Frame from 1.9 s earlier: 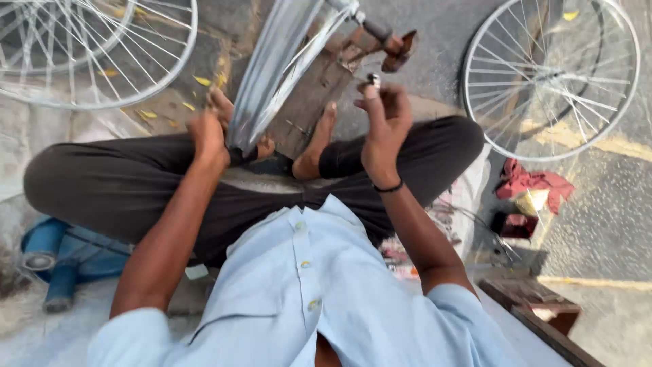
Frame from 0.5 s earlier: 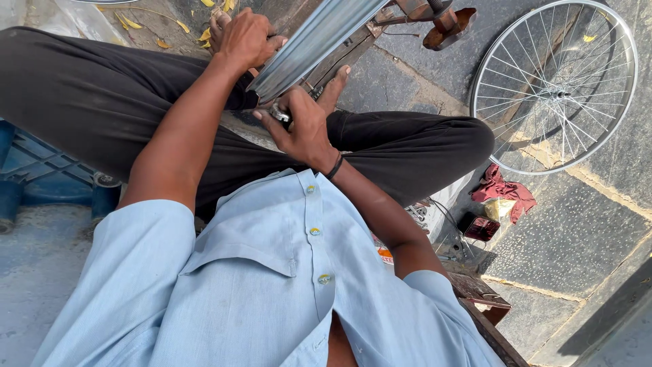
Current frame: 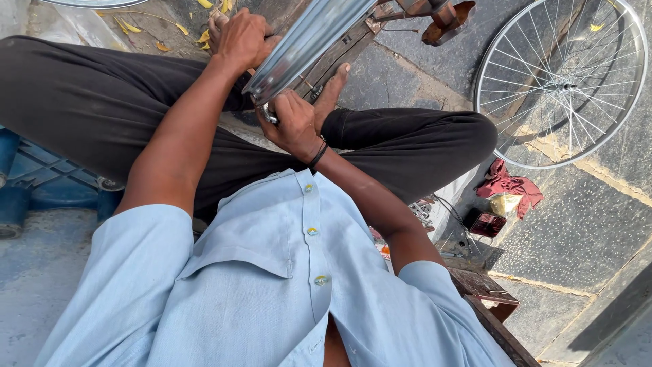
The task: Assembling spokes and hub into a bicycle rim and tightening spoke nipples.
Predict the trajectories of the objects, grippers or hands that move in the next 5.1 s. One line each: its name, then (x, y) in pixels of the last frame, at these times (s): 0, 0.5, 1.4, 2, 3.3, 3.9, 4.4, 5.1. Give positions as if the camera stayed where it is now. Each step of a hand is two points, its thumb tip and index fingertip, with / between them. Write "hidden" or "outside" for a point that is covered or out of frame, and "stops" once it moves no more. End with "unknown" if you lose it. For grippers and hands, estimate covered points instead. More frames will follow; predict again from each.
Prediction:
silver spoked bicycle wheel: (316, 36) (305, 43) (298, 31) (311, 9) (329, 25) outside stops
small round metal spoke wrench: (270, 113) (284, 128) (309, 71) (319, 24) hidden (419, 70) (362, 77) (323, 88)
left hand: (280, 40)/(268, 36) (271, 41)/(267, 41) (249, 72)/(252, 64) (313, 41)/(301, 33) outside (246, 30)/(245, 26) (292, 38)/(266, 32) (279, 38)/(267, 35)
right hand: (257, 104)/(273, 106) (259, 111)/(293, 127) (313, 83)/(320, 53) (304, 51)/(325, 17) unknown

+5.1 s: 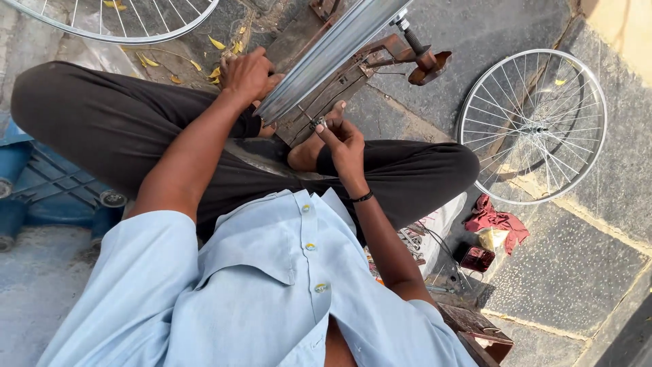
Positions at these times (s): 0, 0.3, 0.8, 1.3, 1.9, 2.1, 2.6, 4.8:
silver spoked bicycle wheel: (341, 41) (341, 41) (332, 45) (330, 52) (304, 60) (314, 52) (341, 48) (393, 53)
small round metal spoke wrench: (319, 122) (305, 126) (271, 137) (275, 141) (297, 103) hidden hidden hidden
left hand: (282, 80)/(271, 77) (283, 78)/(274, 74) (282, 79)/(273, 77) (283, 77)/(274, 75) (266, 118)/(273, 100) (281, 109)/(276, 95) (315, 72)/(312, 63) outside
right hand: (320, 127)/(323, 128) (296, 130)/(309, 123) (257, 130)/(275, 132) (262, 133)/(278, 133) (302, 118)/(299, 94) (290, 116)/(289, 85) (319, 76)/(333, 52) (433, 74)/(432, 76)

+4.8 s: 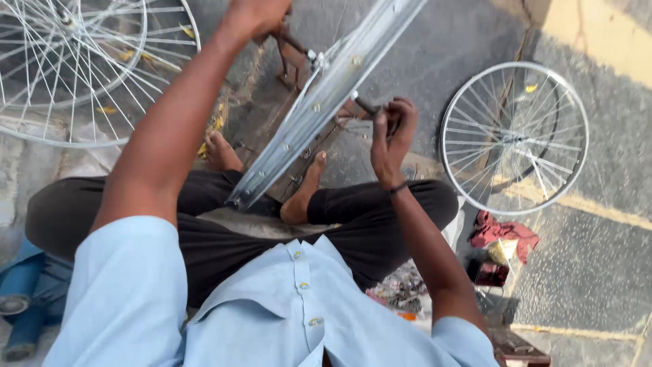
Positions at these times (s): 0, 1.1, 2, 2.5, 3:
left hand: outside/(277, 3) (306, 22)/(305, 36) (330, 9)/(313, 21) (329, 22)/(310, 44) outside/(310, 14)
right hand: (392, 109)/(393, 109) (404, 116)/(408, 114) (407, 108)/(412, 104) unknown

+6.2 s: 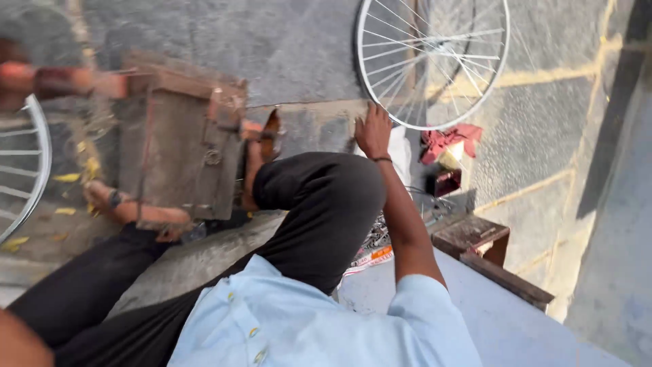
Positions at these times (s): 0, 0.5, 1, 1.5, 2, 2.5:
silver spoked bicycle wheel: (433, 47) (482, 47) (494, 1) outside (102, 145) (168, 107)
right hand: (358, 120)/(371, 101) (390, 98)/(400, 95) outside (319, 309)/(325, 296) (302, 234)/(310, 217) (306, 206)/(313, 189)

